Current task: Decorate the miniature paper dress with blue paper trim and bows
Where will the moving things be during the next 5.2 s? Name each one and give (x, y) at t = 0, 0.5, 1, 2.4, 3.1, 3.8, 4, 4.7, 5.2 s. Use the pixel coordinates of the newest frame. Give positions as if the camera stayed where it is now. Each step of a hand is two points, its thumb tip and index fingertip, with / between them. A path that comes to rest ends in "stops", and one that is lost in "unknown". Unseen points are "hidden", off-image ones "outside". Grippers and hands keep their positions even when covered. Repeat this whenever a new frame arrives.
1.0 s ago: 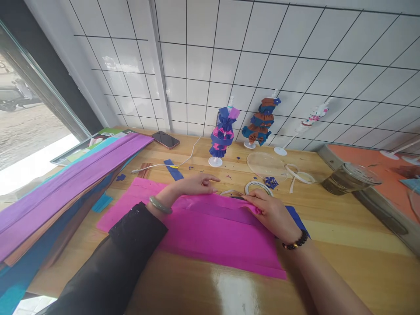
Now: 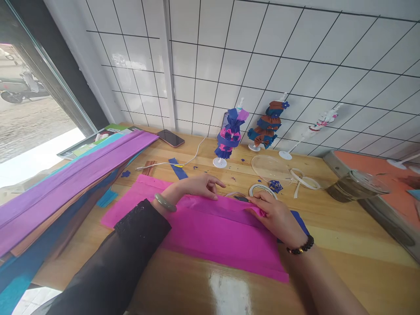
black and yellow thread snips: (247, 200) (247, 200) (247, 202) (240, 203) (238, 204) (236, 204) stops
left hand: (218, 199)/(226, 188) (220, 203)/(230, 185) (224, 205)/(234, 188) (227, 211)/(240, 185) (227, 211)/(242, 186) (228, 212)/(242, 183) (228, 212)/(240, 179) (228, 212)/(240, 179) (228, 213)/(241, 184)
right hand: (249, 208)/(243, 199) (250, 209)/(246, 196) (250, 210)/(245, 201) (252, 210)/(240, 202) (253, 211)/(241, 206) (248, 211)/(237, 204) stops

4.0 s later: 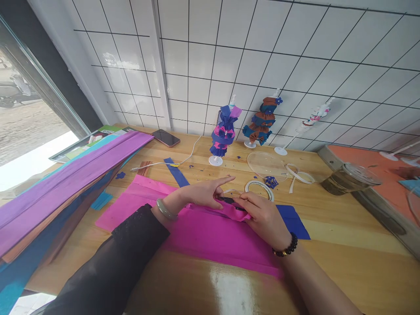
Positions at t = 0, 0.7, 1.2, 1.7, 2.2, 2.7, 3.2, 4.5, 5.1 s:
black and yellow thread snips: (230, 201) (229, 203) (230, 204) (246, 194) (288, 188) (244, 230) (233, 231) (229, 224) (224, 224)
large pink paper sheet: (198, 228) (197, 229) (197, 229) (197, 227) (194, 222) (194, 223) (193, 221) stops
small pink paper strip: hidden hidden hidden (238, 204) (240, 203) (243, 203) (243, 206) (241, 200) (236, 193)
left hand: (224, 209)/(235, 176) (223, 209)/(235, 176) (223, 210)/(237, 181) (215, 200)/(227, 176) (215, 201)/(225, 181) (203, 200)/(221, 189) (207, 192)/(218, 183) (217, 192)/(210, 195) (216, 192)/(205, 195)
right hand: (242, 207)/(232, 201) (240, 208)/(231, 203) (241, 209)/(231, 204) (258, 201)/(248, 190) (281, 189)/(280, 186) (231, 213)/(234, 225) (222, 212)/(224, 225) (222, 207)/(224, 220) (219, 205)/(219, 216)

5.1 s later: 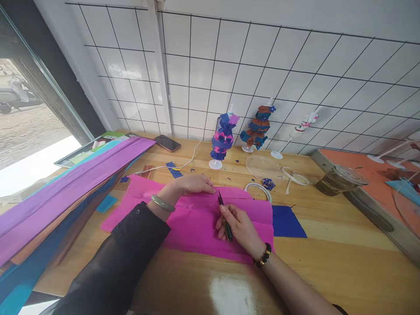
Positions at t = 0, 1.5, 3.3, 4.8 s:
black and yellow thread snips: (226, 223) (223, 214) (323, 238) (330, 247)
small pink paper strip: (236, 193) hidden (238, 220) (236, 201)
right hand: (221, 205)/(221, 216) (219, 200)/(220, 212) (312, 236)/(323, 247) (233, 206)/(231, 209)

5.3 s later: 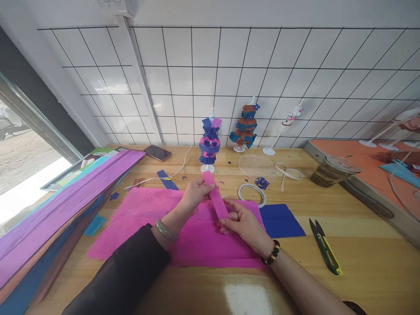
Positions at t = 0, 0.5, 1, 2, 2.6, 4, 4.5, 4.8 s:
left hand: (219, 185)/(215, 184) (218, 185)/(215, 185) (226, 198)/(226, 205) (227, 193)/(226, 208) (229, 197)/(223, 209) (229, 204)/(230, 204) stops
right hand: (219, 218)/(221, 201) (221, 225)/(213, 206) (223, 216)/(216, 212) (225, 210)/(225, 221) (225, 211)/(229, 223) (226, 209)/(228, 202) (227, 208)/(229, 200) (225, 210)/(227, 198)

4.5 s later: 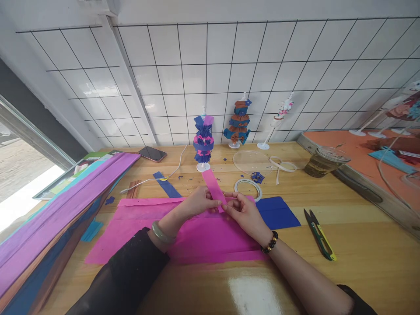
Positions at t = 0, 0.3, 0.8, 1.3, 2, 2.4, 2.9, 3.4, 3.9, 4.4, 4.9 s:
small pink paper strip: (215, 190) (215, 189) (214, 187) (220, 188) (220, 187) (219, 191) (218, 192) (219, 190) (219, 192) (222, 197) (223, 194)
left hand: (225, 204)/(227, 201) (225, 203)/(227, 199) (223, 199)/(223, 195) (225, 198)/(226, 197) (226, 203)/(224, 201) (226, 208)/(229, 203) (225, 208)/(228, 207) (222, 195)/(223, 198) (224, 200)/(226, 198) (228, 206)/(230, 203) (228, 208)/(230, 201)
right hand: (223, 204)/(225, 197) (221, 206)/(223, 194) (224, 212)/(221, 189) (230, 206)/(221, 206) (228, 205)/(222, 204) (227, 203)/(225, 204) (226, 203)/(227, 201) (227, 202)/(231, 197) (227, 202)/(230, 197) (227, 201)/(229, 195) (227, 203)/(228, 195)

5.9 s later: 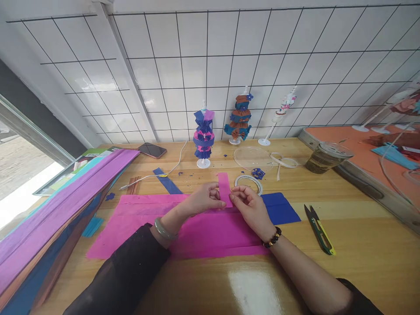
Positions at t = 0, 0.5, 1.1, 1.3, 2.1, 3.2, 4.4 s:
left hand: (230, 207)/(230, 195) (230, 200)/(227, 197) (228, 200)/(226, 201) (228, 200)/(226, 199) (221, 195)/(225, 192) (230, 197)/(224, 201) (226, 196)/(224, 196)

